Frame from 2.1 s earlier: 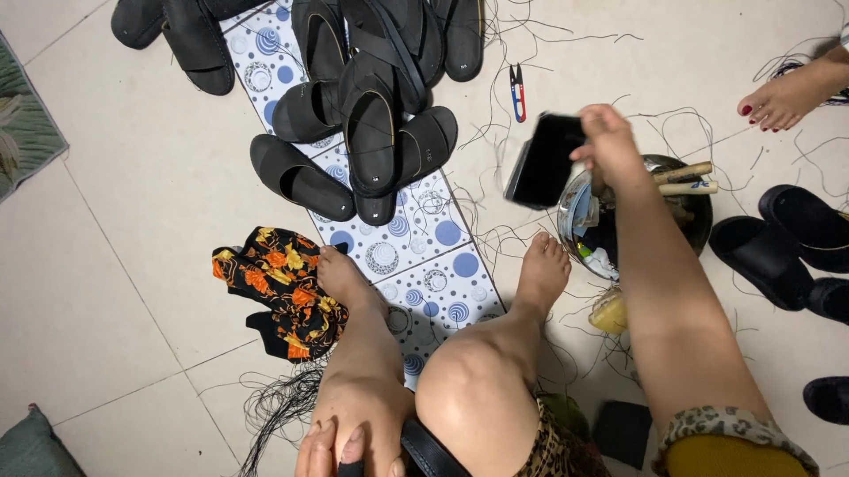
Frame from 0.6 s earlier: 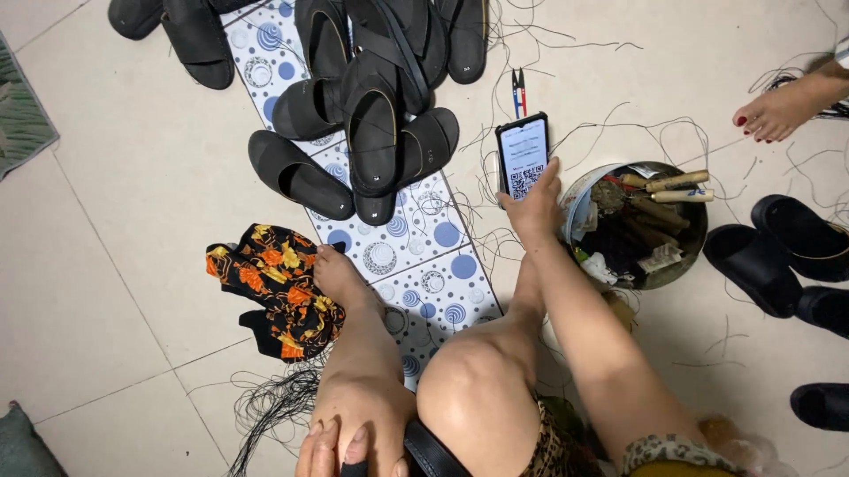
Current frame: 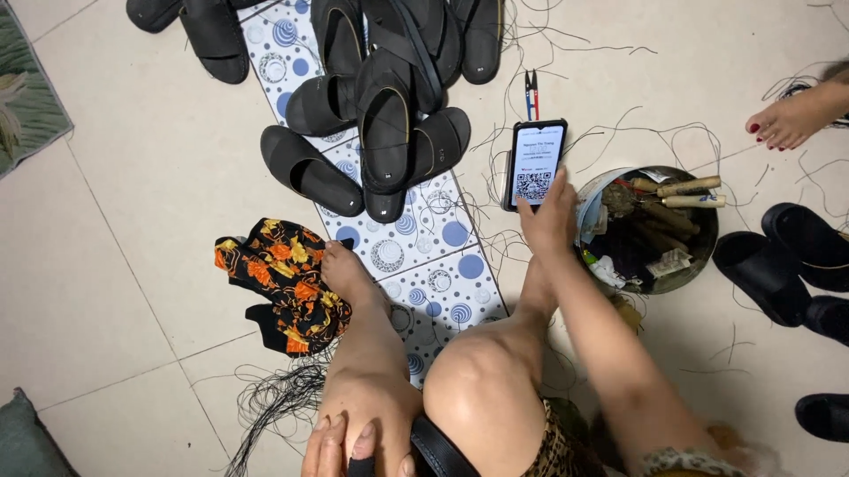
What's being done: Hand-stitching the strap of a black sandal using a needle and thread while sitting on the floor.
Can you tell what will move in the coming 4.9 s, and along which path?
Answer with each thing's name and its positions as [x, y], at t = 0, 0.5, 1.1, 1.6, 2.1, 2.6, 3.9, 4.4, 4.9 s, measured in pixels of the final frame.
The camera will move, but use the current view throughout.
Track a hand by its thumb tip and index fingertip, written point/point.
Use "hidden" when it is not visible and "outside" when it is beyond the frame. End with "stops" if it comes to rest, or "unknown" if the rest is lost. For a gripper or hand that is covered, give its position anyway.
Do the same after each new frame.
left hand: [333, 244]/[335, 248] [415, 449]/[382, 421] [425, 472]/[388, 426] [425, 466]/[388, 424] [422, 463]/[384, 423] [420, 461]/[383, 425] [421, 455]/[386, 426] [418, 457]/[380, 427] [416, 449]/[351, 419]
right hand: [518, 199]/[564, 168] [583, 172]/[571, 136] [555, 234]/[553, 196] [548, 235]/[538, 193] [550, 230]/[545, 184] [546, 232]/[548, 194] [539, 258]/[545, 215] [537, 248]/[537, 206] [534, 253]/[539, 210]

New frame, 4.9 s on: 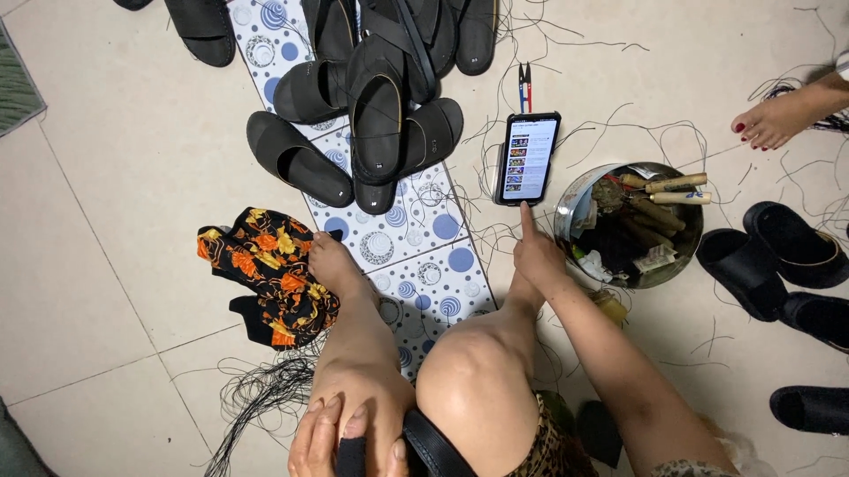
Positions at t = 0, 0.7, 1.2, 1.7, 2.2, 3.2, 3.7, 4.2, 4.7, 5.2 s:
left hand: [401, 434]/[336, 404] [405, 438]/[370, 409] stops
right hand: [522, 245]/[527, 203] [533, 209]/[530, 166] [529, 205]/[535, 157] [533, 201]/[539, 156] [533, 209]/[539, 165] [526, 221]/[536, 181] [535, 221]/[553, 181] stops

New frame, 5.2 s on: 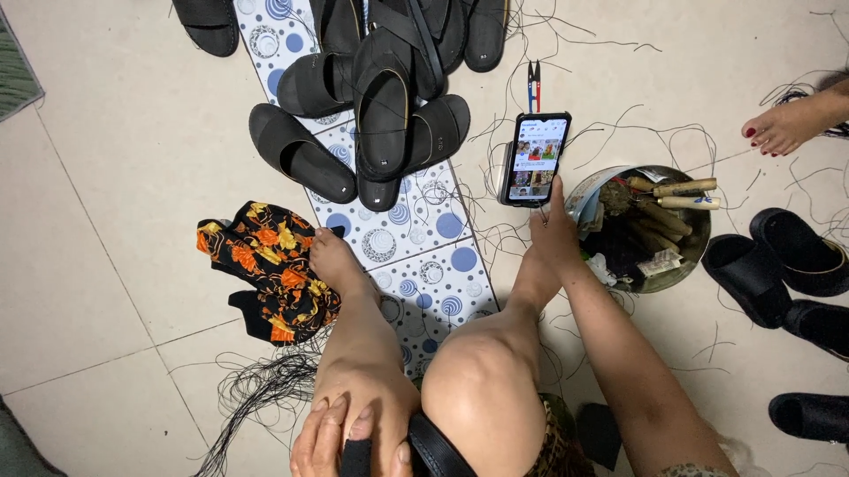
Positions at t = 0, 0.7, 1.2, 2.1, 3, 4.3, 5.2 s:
black sandal with stitched sole: [436, 448] [436, 448] [436, 448] [436, 448] [436, 448] [490, 473] [477, 473]
stitching needle: [543, 216] [543, 216] [539, 215] hidden [625, 264] outside hidden
left hand: [408, 440]/[375, 408] [408, 438]/[365, 405] [408, 441]/[376, 409] [416, 445]/[382, 405] [424, 445]/[395, 422] outside outside
right hand: [537, 218]/[559, 176] [538, 216]/[558, 176] [533, 214]/[558, 174] [529, 224]/[545, 186] [637, 269]/[642, 243] outside outside

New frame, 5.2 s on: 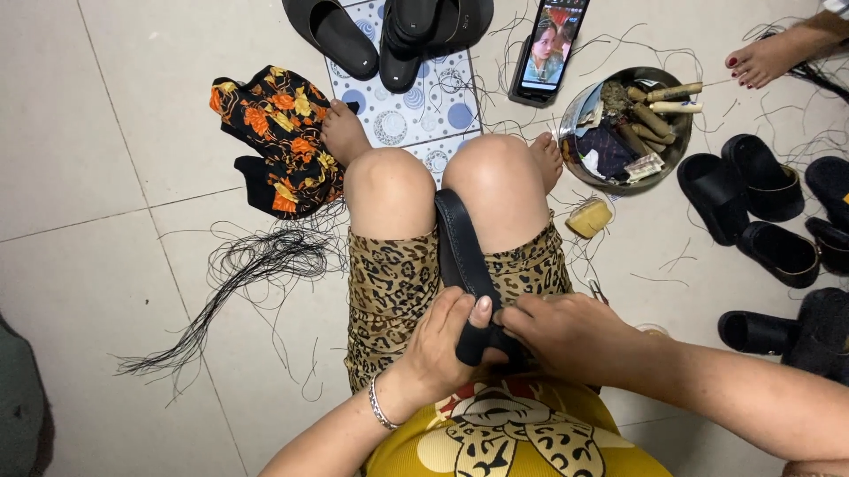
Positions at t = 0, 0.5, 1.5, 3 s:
black sandal with stitched sole: [471, 278] [479, 292] [479, 293] [485, 299]
left hand: [509, 345]/[487, 295] [411, 349]/[416, 347] [463, 340]/[465, 337] [424, 333]/[430, 310]
right hand: [523, 347]/[513, 317] [517, 343]/[516, 320] [535, 355]/[504, 309] [542, 323]/[539, 322]

